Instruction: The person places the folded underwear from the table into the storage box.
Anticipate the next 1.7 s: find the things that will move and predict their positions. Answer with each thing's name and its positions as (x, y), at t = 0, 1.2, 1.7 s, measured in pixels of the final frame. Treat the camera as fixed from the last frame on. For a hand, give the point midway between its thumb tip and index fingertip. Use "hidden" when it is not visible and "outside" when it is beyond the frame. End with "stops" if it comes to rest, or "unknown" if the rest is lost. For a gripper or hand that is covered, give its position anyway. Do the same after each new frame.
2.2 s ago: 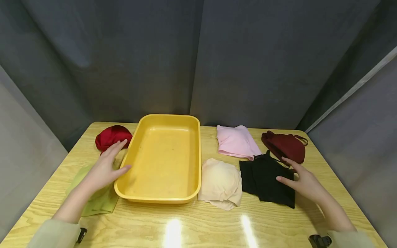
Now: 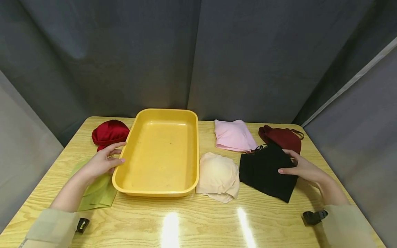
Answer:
black folded bra: (269, 172) (273, 162) (267, 152)
right hand: (283, 159) (287, 144) (281, 134)

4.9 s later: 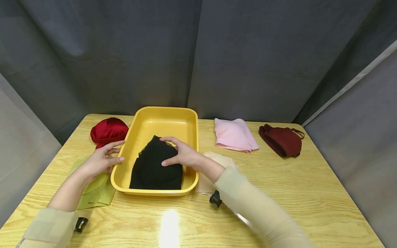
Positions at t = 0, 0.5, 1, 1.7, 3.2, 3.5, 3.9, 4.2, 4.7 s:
right hand: (168, 151) (167, 155) (168, 161) (170, 162) (179, 142) (192, 138) (210, 137) (224, 137) (232, 146)

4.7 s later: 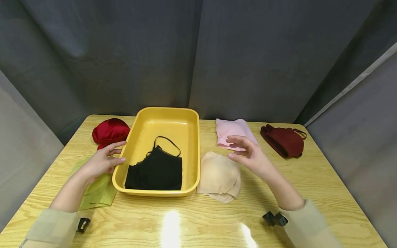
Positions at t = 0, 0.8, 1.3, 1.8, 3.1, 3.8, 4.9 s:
beige folded bra: (220, 176) (220, 176) (220, 175) (218, 178) (218, 179) (220, 176) (225, 162)
right hand: (233, 146) (229, 161) (227, 161) (226, 164) (225, 164) (224, 160) (230, 144)

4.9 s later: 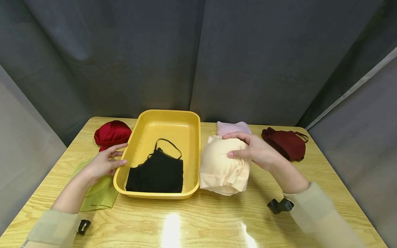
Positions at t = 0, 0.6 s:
beige folded bra: (225, 165) (218, 152)
right hand: (230, 147) (224, 135)

